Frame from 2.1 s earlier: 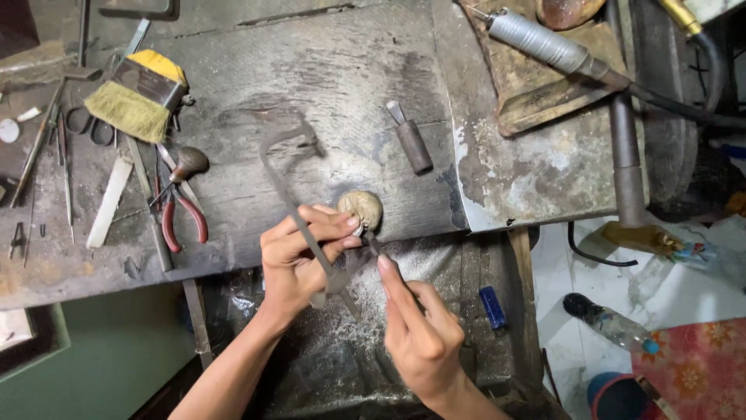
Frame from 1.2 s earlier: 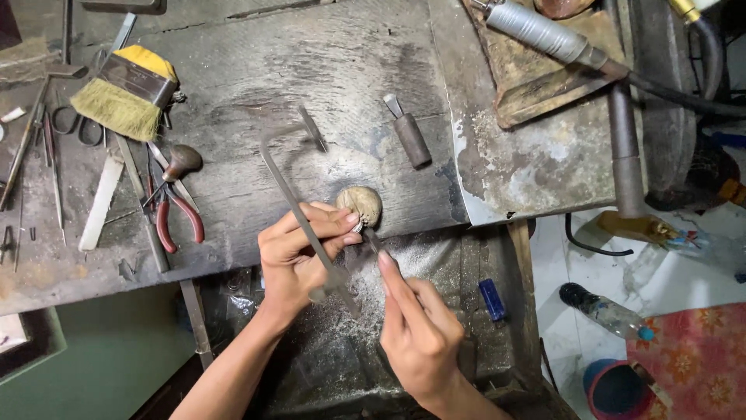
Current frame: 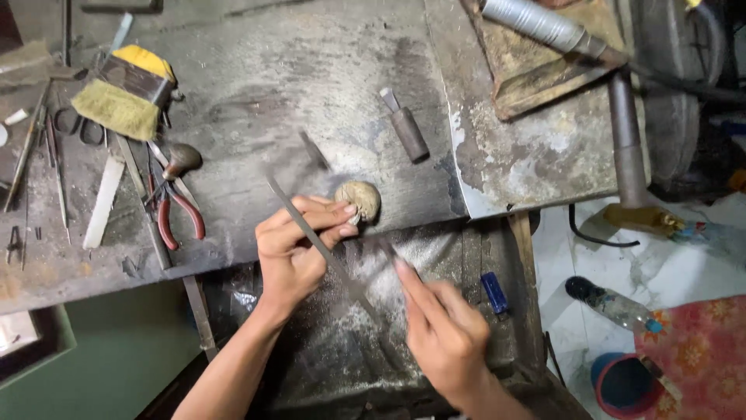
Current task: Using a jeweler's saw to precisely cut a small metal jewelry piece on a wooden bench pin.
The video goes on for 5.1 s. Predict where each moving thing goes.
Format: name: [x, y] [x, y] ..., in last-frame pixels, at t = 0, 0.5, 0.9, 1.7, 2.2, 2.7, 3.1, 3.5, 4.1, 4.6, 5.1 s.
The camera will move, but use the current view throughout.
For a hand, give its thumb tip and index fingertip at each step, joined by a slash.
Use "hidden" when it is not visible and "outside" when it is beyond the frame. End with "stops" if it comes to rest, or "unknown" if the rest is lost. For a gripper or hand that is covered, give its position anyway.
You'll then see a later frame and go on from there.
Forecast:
jeweler's saw: [330, 259] [338, 272] [340, 276] [316, 241] [333, 261] [332, 260] [334, 261] [318, 229] [315, 240] [349, 225] [408, 228]
right hand: [409, 283]/[403, 266] [408, 301]/[409, 278] [407, 304]/[407, 287] [389, 276]/[391, 256] [399, 283]/[401, 265] [400, 293]/[402, 269] [399, 289]/[399, 264] [388, 268]/[386, 244] [391, 273]/[393, 255] [396, 280]/[391, 256] [409, 303]/[404, 277]

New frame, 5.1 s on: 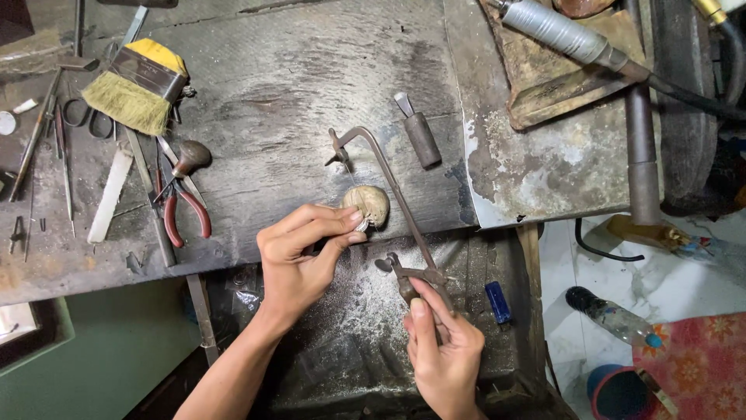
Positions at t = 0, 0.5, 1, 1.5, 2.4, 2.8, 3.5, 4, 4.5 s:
jeweler's saw: [417, 237] [417, 255] [442, 264] [432, 236] [386, 221] [408, 261] [337, 270] [323, 248] [329, 259]
right hand: [415, 313]/[411, 286] [419, 322]/[415, 296] [444, 340]/[432, 323] [422, 317]/[411, 289] [398, 286]/[392, 294] [413, 318]/[413, 296] [405, 304]/[398, 280] [393, 283]/[387, 258] [393, 292]/[391, 267]

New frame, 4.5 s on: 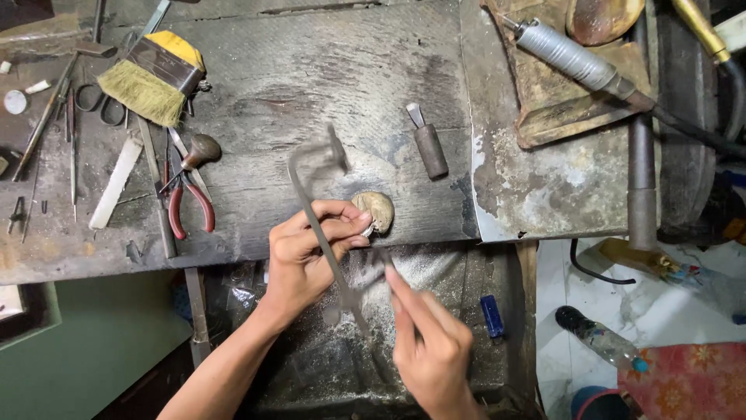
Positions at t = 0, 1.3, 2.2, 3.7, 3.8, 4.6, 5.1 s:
jeweler's saw: [332, 261] [326, 249] [334, 260] [342, 278] [339, 272] [342, 237] [473, 258]
right hand: [393, 299]/[393, 273] [386, 287]/[385, 258] [393, 302]/[393, 276] [399, 319]/[403, 289] [396, 309]/[397, 282] [394, 287]/[395, 258] [448, 328]/[438, 297]

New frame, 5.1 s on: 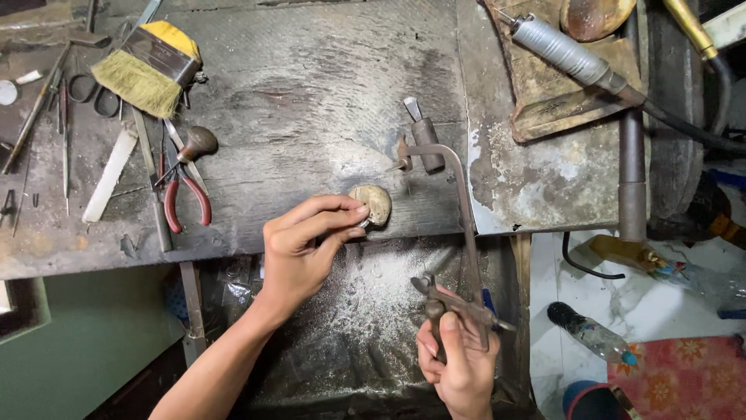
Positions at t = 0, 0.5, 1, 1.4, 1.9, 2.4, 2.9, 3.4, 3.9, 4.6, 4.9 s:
jeweler's saw: [471, 251] [467, 246] [419, 236] [397, 226] [393, 223] [467, 263] [465, 250] [410, 242] [419, 219] [436, 222] [434, 223]
left hand: [363, 226]/[363, 213] [357, 223]/[351, 203] [362, 233]/[364, 217] [360, 230]/[363, 219] [358, 229]/[363, 217] [361, 228]/[365, 217] [360, 223]/[361, 213] [362, 221]/[363, 212] [359, 216]/[362, 208] [362, 217]/[356, 221] [361, 217]/[357, 221]
right hand: [446, 319]/[437, 290] [440, 323]/[435, 291] [405, 302]/[410, 272] [394, 285]/[398, 261] [396, 287]/[397, 293] [441, 334]/[446, 313] [441, 321]/[442, 303] [414, 319]/[419, 293] [402, 304]/[399, 275] [410, 310]/[406, 272] [407, 313]/[409, 275]

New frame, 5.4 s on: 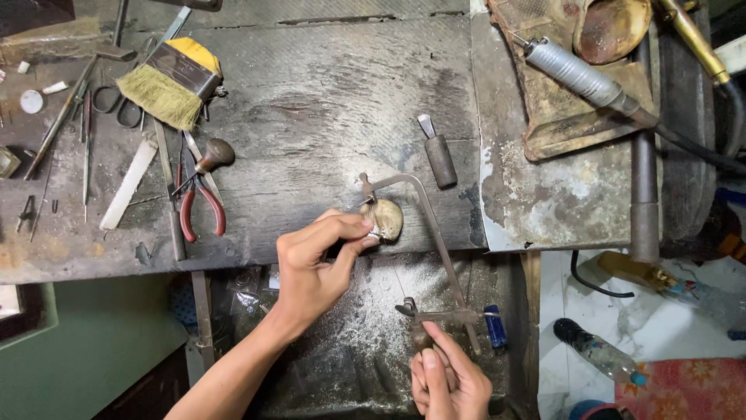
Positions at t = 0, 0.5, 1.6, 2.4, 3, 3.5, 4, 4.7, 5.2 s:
jeweler's saw: [449, 268] [442, 250] [346, 251] [367, 296] [351, 281] [352, 290] [342, 263] [344, 267] [358, 295]
left hand: [370, 233]/[366, 239] [373, 231]/[371, 233] [378, 238]/[372, 229] [376, 239]/[371, 218] [377, 237]/[371, 228] stops
right hand: [427, 356]/[432, 321] [420, 341]/[420, 307] [399, 307]/[403, 285] [415, 353]/[416, 329] [410, 327]/[407, 306] [408, 335]/[411, 313] [401, 311]/[399, 286] [407, 314]/[402, 290] [422, 333]/[415, 315]

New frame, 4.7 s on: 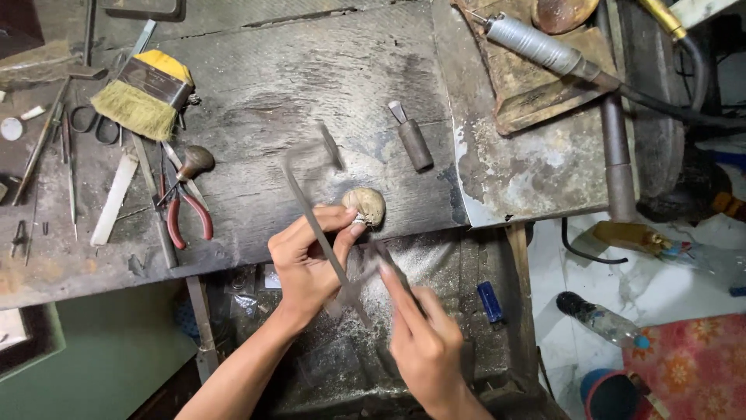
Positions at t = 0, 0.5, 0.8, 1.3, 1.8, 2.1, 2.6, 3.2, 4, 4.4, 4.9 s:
jeweler's saw: [331, 257] [347, 282] [351, 289] [327, 248] [361, 290] [356, 280] [337, 260] [354, 290] [330, 251] [333, 258] [355, 288]
right hand: [397, 296]/[388, 272] [413, 312]/[403, 295] [419, 326]/[410, 308] [400, 282]/[392, 261] [435, 312]/[428, 297] [439, 298]/[420, 282] [403, 291]/[393, 274] [421, 316]/[410, 298] [405, 281]/[396, 259] [407, 282]/[402, 260] [425, 314]/[415, 294]

